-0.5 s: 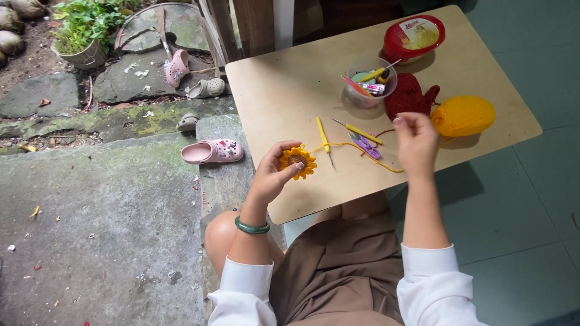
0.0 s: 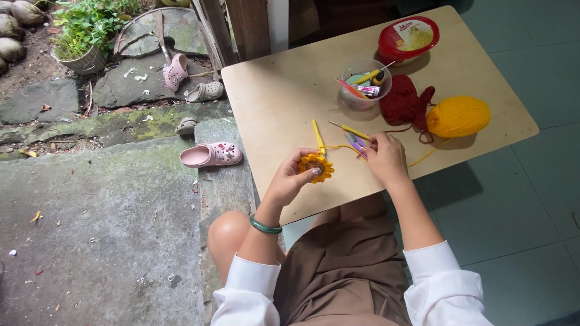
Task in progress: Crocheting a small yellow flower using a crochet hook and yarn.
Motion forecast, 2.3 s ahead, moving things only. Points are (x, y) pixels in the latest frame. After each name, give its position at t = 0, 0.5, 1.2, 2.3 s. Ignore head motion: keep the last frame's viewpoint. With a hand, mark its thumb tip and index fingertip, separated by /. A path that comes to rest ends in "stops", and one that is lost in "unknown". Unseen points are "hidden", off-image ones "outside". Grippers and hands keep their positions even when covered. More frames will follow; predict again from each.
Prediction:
purple thread snips: (356, 144) (372, 138) (333, 165) (332, 163)
left hand: (319, 172)/(318, 151) (316, 160)/(317, 152) (318, 160)/(316, 155) (317, 165)/(322, 162)
right hand: (364, 149)/(370, 141) (376, 143)/(378, 140) (326, 169)/(335, 160) (328, 165)/(332, 157)

